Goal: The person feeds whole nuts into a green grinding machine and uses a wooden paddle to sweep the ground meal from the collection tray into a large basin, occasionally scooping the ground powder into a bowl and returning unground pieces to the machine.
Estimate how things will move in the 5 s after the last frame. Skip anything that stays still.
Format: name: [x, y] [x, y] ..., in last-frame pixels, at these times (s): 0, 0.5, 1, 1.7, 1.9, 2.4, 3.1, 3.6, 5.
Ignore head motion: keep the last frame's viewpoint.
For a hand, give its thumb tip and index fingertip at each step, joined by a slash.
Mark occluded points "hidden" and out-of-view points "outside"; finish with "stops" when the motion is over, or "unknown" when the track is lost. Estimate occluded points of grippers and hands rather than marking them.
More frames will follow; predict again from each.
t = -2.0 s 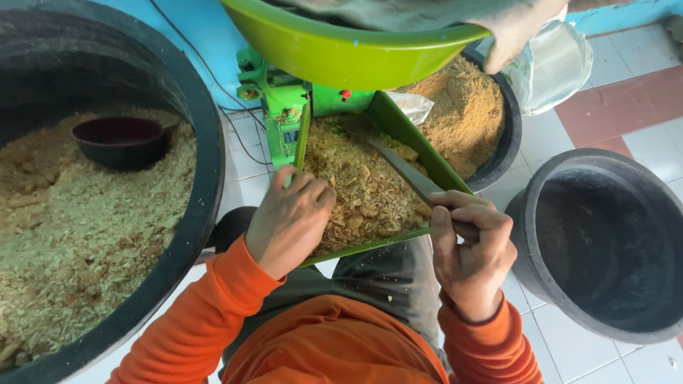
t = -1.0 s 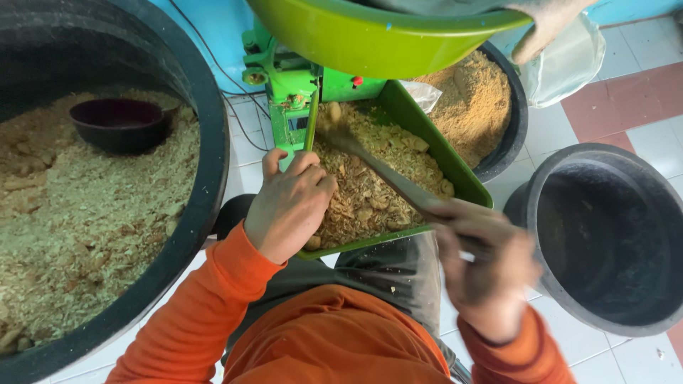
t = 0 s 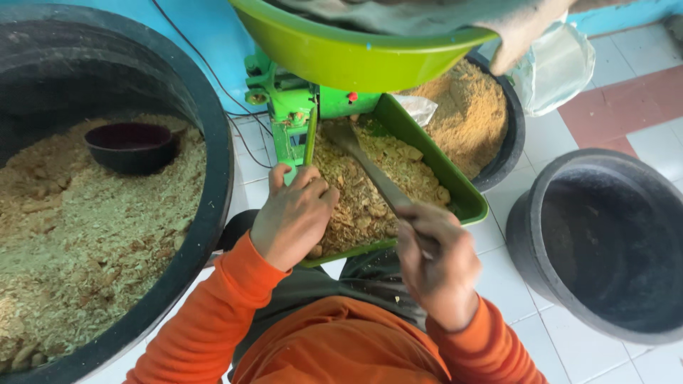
wooden paddle: [379, 179] [464, 184] [435, 166] [415, 163] [394, 170] [389, 193] [428, 177] [413, 173] [406, 166]
right hand: [400, 221]/[427, 218] [583, 233]/[607, 238] [491, 202]/[522, 211] [442, 196]/[469, 197] [433, 202]/[459, 203] [434, 235]/[462, 238] [497, 231]/[530, 237] [457, 203]/[484, 209] [439, 209]/[457, 208]

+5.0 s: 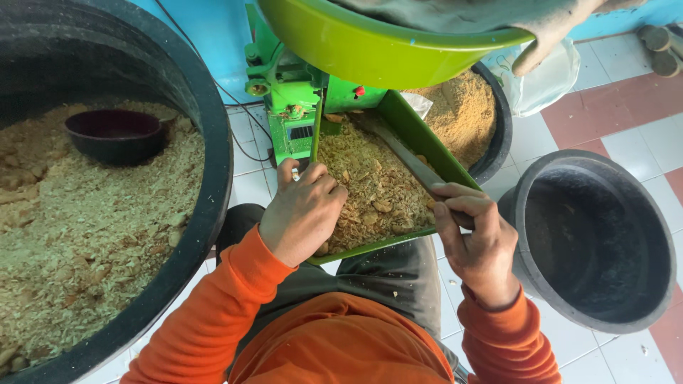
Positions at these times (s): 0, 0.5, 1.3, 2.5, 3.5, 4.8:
wooden paddle: [413, 164] [404, 165] [441, 176] [440, 171] [405, 160] [415, 183]
right hand: [444, 207]/[464, 207] [431, 209]/[448, 206] [486, 228]/[489, 209] [494, 229]/[494, 204] [419, 190]/[417, 170] [459, 227]/[451, 193]

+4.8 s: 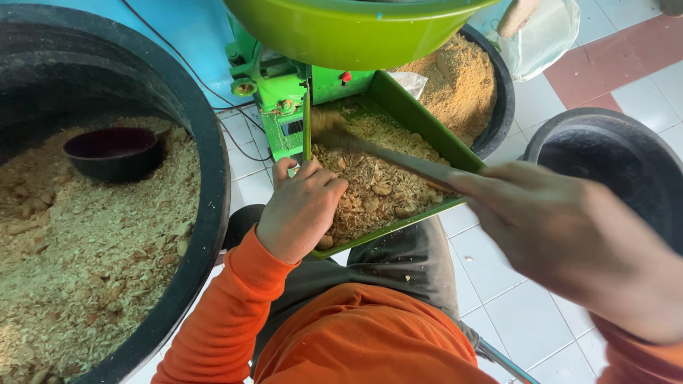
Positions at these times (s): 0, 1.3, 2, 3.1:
wooden paddle: [411, 164] [492, 180] [456, 150] [451, 146]
left hand: [330, 195]/[336, 194] [334, 163]/[347, 160] [326, 187]/[328, 194] [317, 145]/[320, 149]
right hand: [462, 205]/[450, 170] [572, 236]/[560, 208] [532, 207]/[527, 181] [521, 185]/[512, 161]

